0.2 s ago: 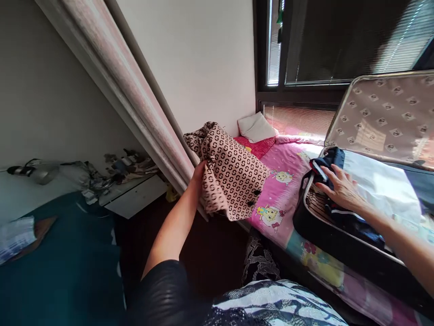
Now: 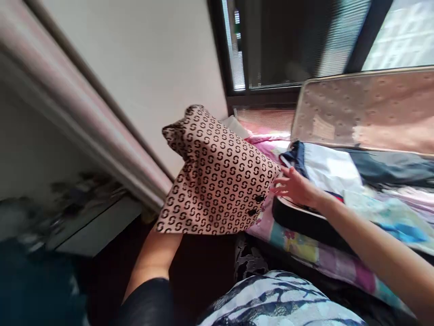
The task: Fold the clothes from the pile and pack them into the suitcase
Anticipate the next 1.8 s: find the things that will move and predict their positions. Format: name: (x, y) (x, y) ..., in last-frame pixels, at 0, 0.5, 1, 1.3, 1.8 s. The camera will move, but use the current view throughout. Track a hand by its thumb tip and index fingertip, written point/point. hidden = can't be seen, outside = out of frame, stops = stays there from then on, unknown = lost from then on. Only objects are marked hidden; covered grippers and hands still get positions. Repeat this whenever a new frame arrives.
right hand: (288, 167)/(271, 166) outside unknown

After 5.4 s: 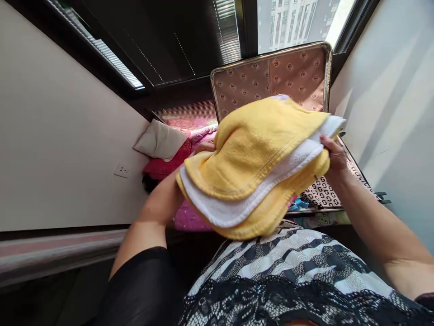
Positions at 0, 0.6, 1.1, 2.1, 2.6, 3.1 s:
yellow cartoon blanket: (258, 165) (284, 168) (277, 174) (280, 172) stops
left hand: (223, 147)/(227, 143) (258, 172)/(257, 157) (255, 181)/(250, 168) (255, 175)/(252, 164) (254, 178)/(252, 166) (259, 184)/(253, 169)
right hand: (316, 138)/(311, 131) (329, 174)/(344, 158) (292, 166)/(292, 154) (303, 148)/(301, 140) unknown

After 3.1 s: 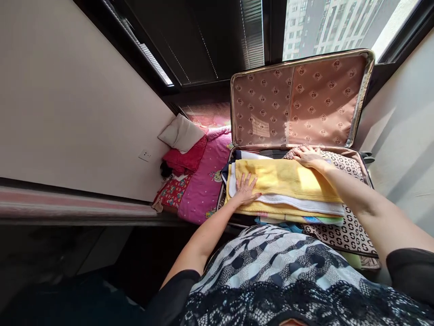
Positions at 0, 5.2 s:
right hand: (292, 154)/(292, 152) (353, 144)/(362, 141)

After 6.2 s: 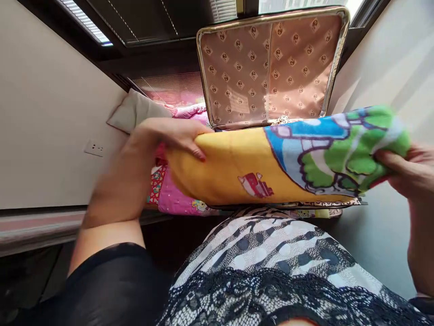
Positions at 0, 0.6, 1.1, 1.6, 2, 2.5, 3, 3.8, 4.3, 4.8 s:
yellow cartoon blanket: (278, 163) (265, 165) (266, 157) (264, 166) (263, 164) (260, 162) (258, 158) (257, 163) (256, 170) (256, 170)
left hand: (209, 159)/(214, 149) (248, 157)/(246, 143) (230, 132)/(229, 126) (252, 143)/(249, 134) (248, 142)/(246, 133) (235, 140)/(231, 133) (236, 158)/(234, 146) (262, 146)/(258, 137) (261, 125)/(261, 123) (271, 99)/(267, 100)
right hand: (367, 151)/(362, 143) (281, 153)/(289, 137) (288, 130)/(290, 124) (274, 134)/(277, 129) (275, 130)/(277, 128) (278, 127)/(279, 125) (283, 175)/(282, 165) (278, 140)/(278, 134) stops

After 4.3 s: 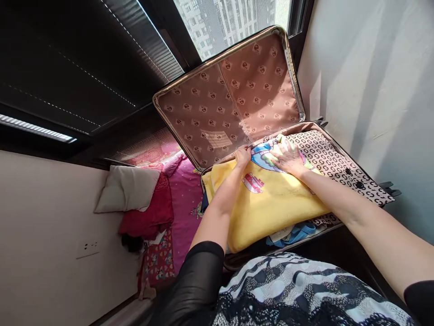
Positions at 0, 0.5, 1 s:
tan suitcase strap: hidden (246, 134) (259, 164)
left hand: (249, 149)/(248, 146) (248, 125)/(244, 126) (270, 176)/(270, 175)

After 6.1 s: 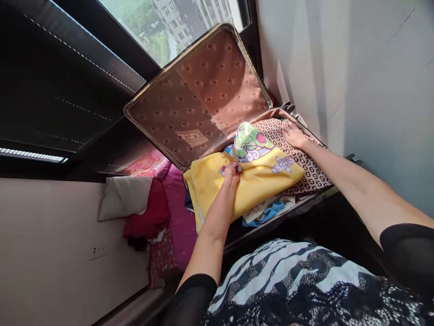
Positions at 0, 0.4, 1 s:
right hand: (284, 131)/(282, 124) (295, 212)/(295, 212) (283, 220)/(276, 218)

